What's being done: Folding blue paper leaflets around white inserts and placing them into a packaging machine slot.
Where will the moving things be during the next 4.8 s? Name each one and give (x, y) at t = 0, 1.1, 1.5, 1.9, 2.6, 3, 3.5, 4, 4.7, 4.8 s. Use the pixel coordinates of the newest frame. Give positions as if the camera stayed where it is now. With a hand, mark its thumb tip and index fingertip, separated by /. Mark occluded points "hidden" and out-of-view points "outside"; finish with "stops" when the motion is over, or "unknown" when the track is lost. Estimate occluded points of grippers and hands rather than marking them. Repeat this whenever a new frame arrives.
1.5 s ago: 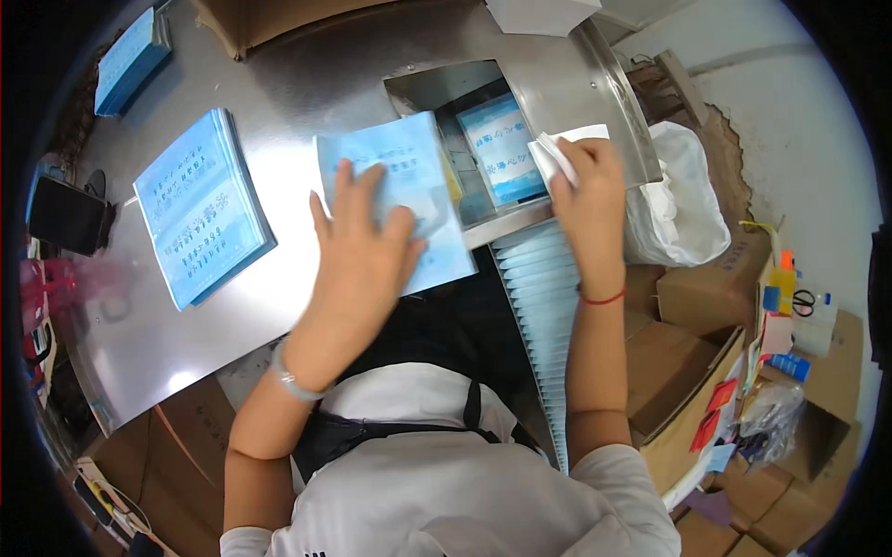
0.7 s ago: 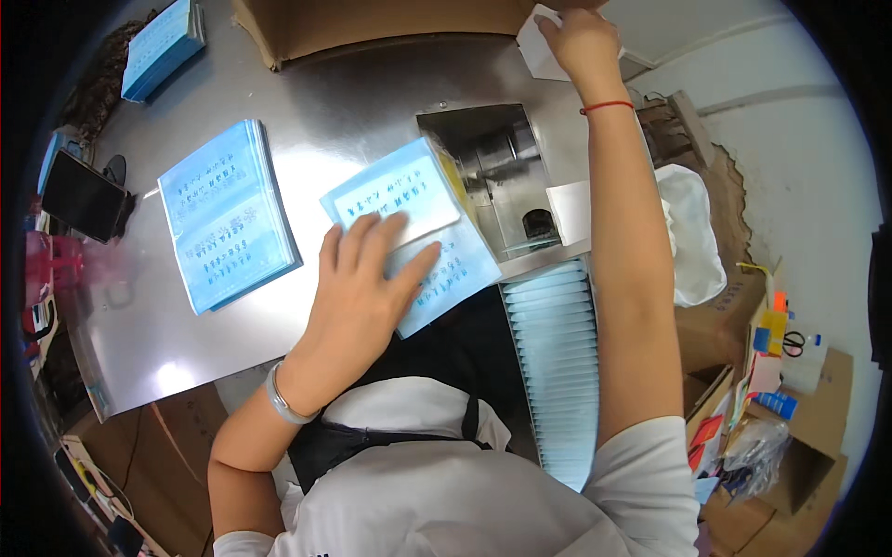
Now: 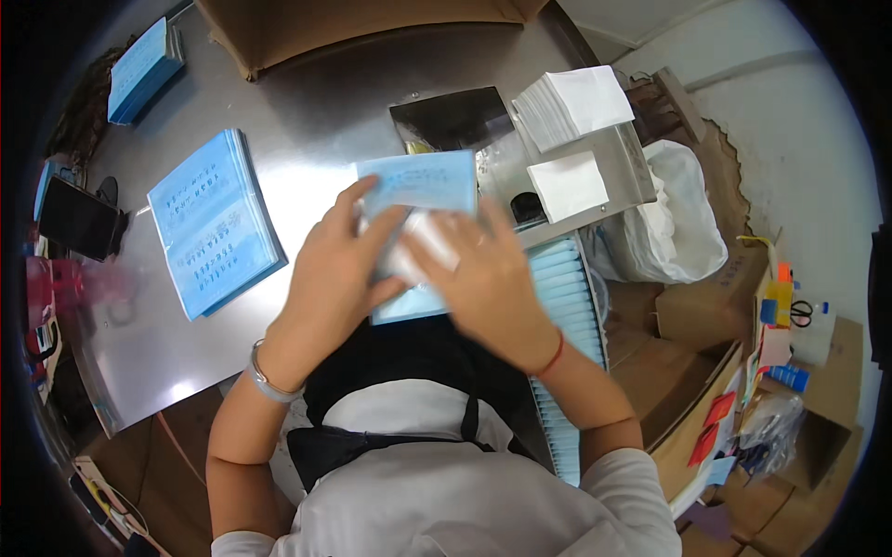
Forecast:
blue printed sleeve: (210, 223) (230, 204) (409, 239) (396, 231) (416, 237) (440, 170) (499, 176) hidden hidden hidden
blue printed sleeve: hidden hidden (214, 226) (214, 226) (214, 226) (214, 226) (385, 226) (395, 229) (413, 229) (408, 228)
folded white tissue insert: hidden hidden (482, 237) (396, 239) hidden hidden hidden hidden hidden hidden
folded white tissue insert: hidden hidden hidden hidden hidden hidden (581, 162) (377, 228) hidden hidden
folded white tissue insert: hidden hidden hidden hidden hidden hidden hidden hidden (593, 175) (415, 254)
left hand: (384, 266)/(403, 210) (227, 229)/(209, 231) (387, 279)/(392, 233) (389, 284)/(400, 257) (400, 277)/(402, 230) (416, 289)/(438, 239) (390, 266)/(367, 244) (370, 284)/(365, 250) (395, 290)/(396, 236) (377, 278)/(390, 220)
right hand: (425, 263)/(410, 243) (584, 136)/(587, 121) (489, 274)/(468, 246) (448, 233)/(433, 210) (492, 252)/(474, 223) (451, 179)/(451, 167) (581, 174)/(582, 147) (408, 239)/(392, 216) (582, 205)/(583, 171) (477, 265)/(469, 233)

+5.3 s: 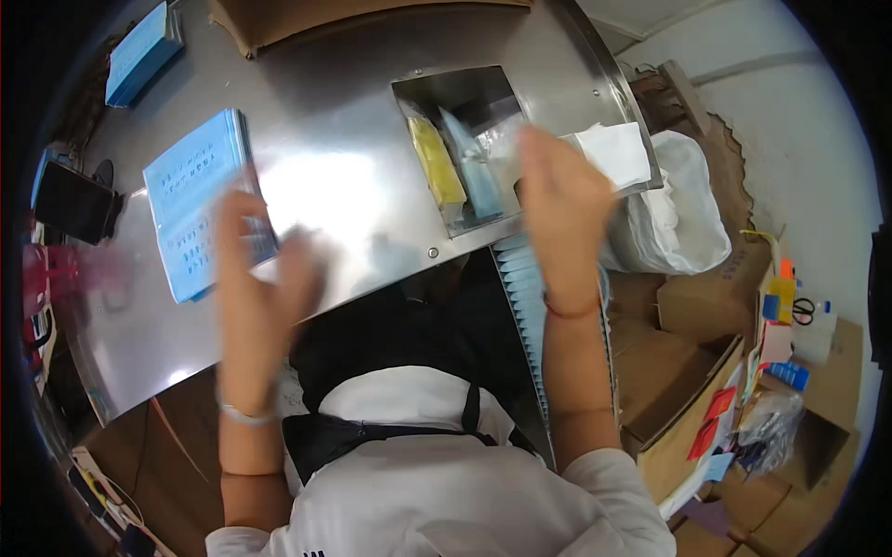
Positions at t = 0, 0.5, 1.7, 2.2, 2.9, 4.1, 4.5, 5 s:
blue printed sleeve: (205, 203) (408, 216) (416, 205) (494, 147) hidden hidden hidden hidden
blue printed sleeve: hidden (195, 210) (195, 210) (194, 202) (391, 212) (429, 208) (458, 150) (505, 157)
blue printed sleeve: hidden hidden hidden hidden (200, 205) (200, 205) (200, 205) (392, 202)
left hand: (312, 263)/(291, 222) (416, 261)/(411, 234) (373, 245)/(399, 187) (219, 217)/(192, 192) (351, 257)/(344, 207) (387, 253)/(401, 201) (375, 277)/(360, 227) (401, 250)/(379, 224)
right hand: (510, 143)/(511, 136) (592, 168)/(595, 142) (450, 253)/(427, 223) (551, 155)/(555, 143) (390, 280)/(372, 251) (450, 267)/(438, 235) (475, 146)/(476, 138) (578, 175)/(582, 154)

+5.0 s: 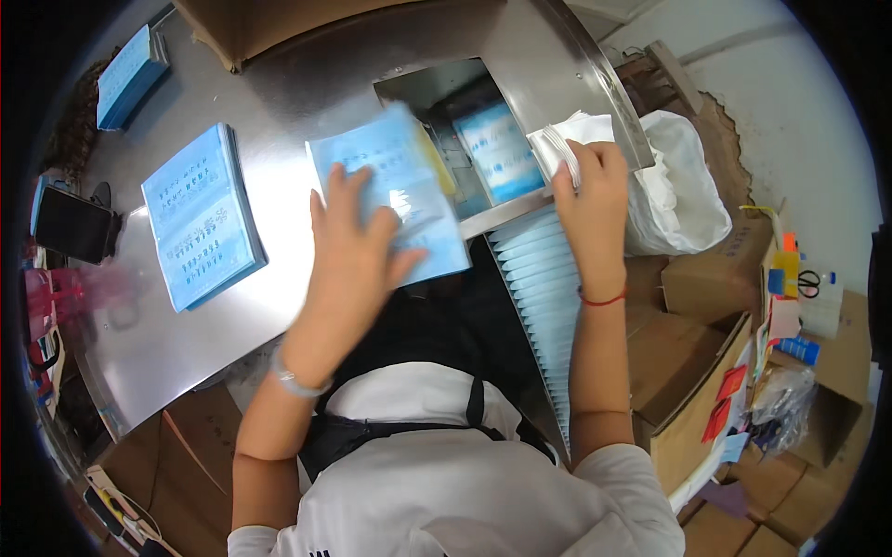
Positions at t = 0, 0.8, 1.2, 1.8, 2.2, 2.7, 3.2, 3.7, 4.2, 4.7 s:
blue printed sleeve: (389, 199) (382, 192) (417, 204) (456, 152) (456, 152) hidden hidden hidden hidden hidden
blue printed sleeve: (199, 216) (199, 216) (199, 216) (199, 216) (287, 182) (388, 200) (384, 192) stops
stack of white tissues: (574, 143) (574, 143) (574, 143) (574, 143) (574, 143) (574, 143) (574, 143) (586, 140) (517, 296) (495, 275)
folded white tissue insert: hidden hidden hidden hidden hidden hidden (400, 256) (373, 182) stops
left hand: (400, 245)/(378, 221) (414, 224)/(389, 178) (399, 263)/(402, 209) (341, 266)/(323, 200) (279, 224)/(268, 212) (401, 251)/(384, 225) (346, 257)/(349, 213) (353, 248)/(350, 231) (505, 283)/(495, 233) (418, 215)/(447, 223)
right hand: (571, 163)/(573, 142) (556, 163)/(563, 145) (584, 170)/(577, 139) (481, 145)/(485, 134) (556, 154)/(565, 140) (556, 158)/(561, 140) (437, 237)/(415, 216) (535, 146)/(553, 122) (508, 267)/(499, 256) (486, 255)/(483, 229)

